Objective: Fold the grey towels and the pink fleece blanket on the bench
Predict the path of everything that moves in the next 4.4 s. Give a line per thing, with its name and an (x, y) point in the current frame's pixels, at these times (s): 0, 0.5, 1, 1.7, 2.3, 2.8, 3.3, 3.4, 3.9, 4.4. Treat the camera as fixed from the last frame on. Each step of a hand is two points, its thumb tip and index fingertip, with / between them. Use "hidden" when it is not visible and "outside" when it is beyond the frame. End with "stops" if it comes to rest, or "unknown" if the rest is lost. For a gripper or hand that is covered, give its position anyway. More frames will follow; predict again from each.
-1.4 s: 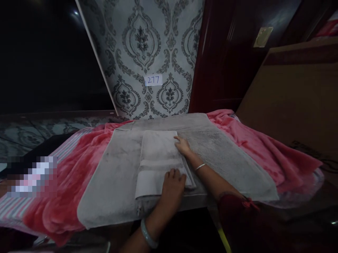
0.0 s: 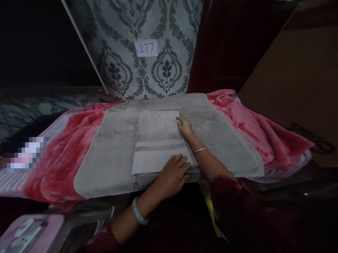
small grey striped towel: (160, 141) (160, 141) (160, 141) (160, 141) (160, 142) (119, 135) (118, 148) (119, 145) stops
left hand: (183, 170)/(189, 161) (155, 152)/(151, 140) (157, 156)/(157, 145) (154, 167)/(161, 153) (146, 151)/(145, 146) (99, 145)/(104, 140) (125, 158)/(125, 145) (142, 165)/(143, 149) (151, 176)/(148, 152) (151, 171)/(150, 154)
right hand: (179, 124)/(175, 118) (157, 133)/(156, 122) (155, 131)/(150, 124) (146, 118)/(146, 115) (158, 117)/(159, 117) (135, 99)/(138, 98) (126, 128)/(124, 121) (128, 129)/(125, 124) (143, 119)/(143, 113) (176, 147)/(173, 139)

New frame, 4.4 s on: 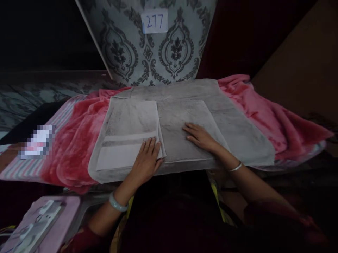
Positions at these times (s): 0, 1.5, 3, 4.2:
small grey striped towel: (185, 132) (177, 133) (139, 134) (140, 137)
left hand: (161, 158)/(160, 142) (145, 138)/(149, 134) (124, 105)/(118, 105) unknown
right hand: (186, 136)/(182, 128) (187, 110)/(183, 103) (156, 123)/(150, 120) (155, 103)/(155, 105)

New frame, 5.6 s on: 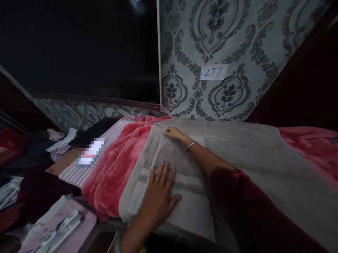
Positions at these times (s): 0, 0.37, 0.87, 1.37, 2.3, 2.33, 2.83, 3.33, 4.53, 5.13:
small grey striped towel: (148, 167) (148, 167) (148, 167) (148, 167) (150, 167) (149, 167) (166, 148) hidden hidden hidden
small grey striped towel: (181, 179) (178, 178) (181, 177) (181, 177) (178, 175) (177, 176) (191, 176) (205, 187) (209, 189) (209, 189)
left hand: (176, 193)/(175, 172) (178, 203)/(177, 175) (177, 199)/(176, 175) (177, 201)/(176, 175) (143, 193)/(129, 176) (143, 193)/(129, 177) (134, 171)/(120, 154) (172, 146)/(168, 139) (177, 154)/(171, 143) (194, 188)/(190, 169)
right hand: (162, 133)/(166, 135) (162, 135)/(164, 137) (163, 145)/(158, 138) (165, 142)/(161, 136) (175, 141)/(177, 134) (176, 141)/(177, 134) (211, 122)/(212, 115) (251, 182)/(249, 169) (232, 166)/(236, 155) (223, 196)/(226, 178)

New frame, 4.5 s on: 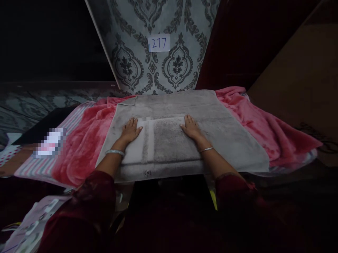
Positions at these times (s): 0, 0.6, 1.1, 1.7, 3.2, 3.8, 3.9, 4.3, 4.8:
small grey striped towel: hidden hidden hidden hidden hidden hidden hidden (162, 124) (160, 140)
left hand: (141, 127)/(135, 119) (155, 145)/(152, 135) (139, 137)/(137, 129) (149, 122)/(146, 117) (137, 165)/(136, 148) (121, 151)/(127, 144) (118, 142)/(122, 136) (118, 94)/(121, 100) (129, 121)/(126, 117)
right hand: (181, 124)/(185, 117) (175, 144)/(178, 133) (188, 135)/(187, 125) (169, 121)/(172, 116) (193, 160)/(194, 143) (203, 147)/(195, 139) (205, 137)/(199, 131) (201, 87)/(197, 95) (187, 117)/(188, 113)

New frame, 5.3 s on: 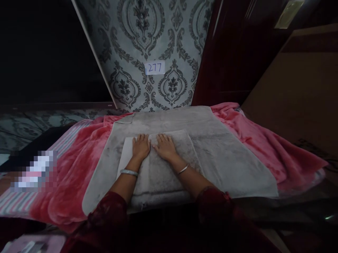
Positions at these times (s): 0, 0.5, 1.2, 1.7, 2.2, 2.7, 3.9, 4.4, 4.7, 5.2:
left hand: (149, 141)/(149, 136) (149, 140)/(149, 135) (146, 165)/(145, 154) (145, 165)/(144, 155) (147, 142)/(145, 136) (138, 139)/(135, 136) (138, 168)/(133, 157) (121, 182)/(120, 170) (132, 169)/(130, 156) (143, 166)/(140, 154)
right hand: (155, 146)/(156, 137) (186, 141)/(189, 136) (163, 173)/(167, 157) (195, 163)/(198, 153) (153, 141)/(156, 134) (180, 134)/(181, 132) (181, 165)/(183, 153) (202, 175)/(201, 163) (174, 162)/(170, 150) (154, 158)/(151, 149)

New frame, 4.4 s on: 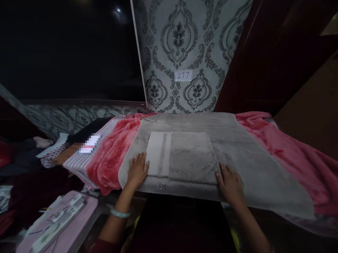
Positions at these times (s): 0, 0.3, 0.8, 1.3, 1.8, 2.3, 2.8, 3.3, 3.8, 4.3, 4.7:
left hand: (146, 163)/(146, 154) (156, 154)/(155, 144) (164, 154)/(162, 145) (152, 133)/(152, 130) (149, 119)/(147, 116) unknown
right hand: (219, 173)/(219, 162) (192, 155)/(190, 145) (174, 150)/(172, 142) (174, 150)/(171, 142) (174, 150)/(171, 142) (174, 148)/(171, 141) (178, 137)/(175, 132) (187, 137)/(189, 132) (205, 146)/(207, 139) (185, 166)/(185, 155) (212, 173)/(211, 161)

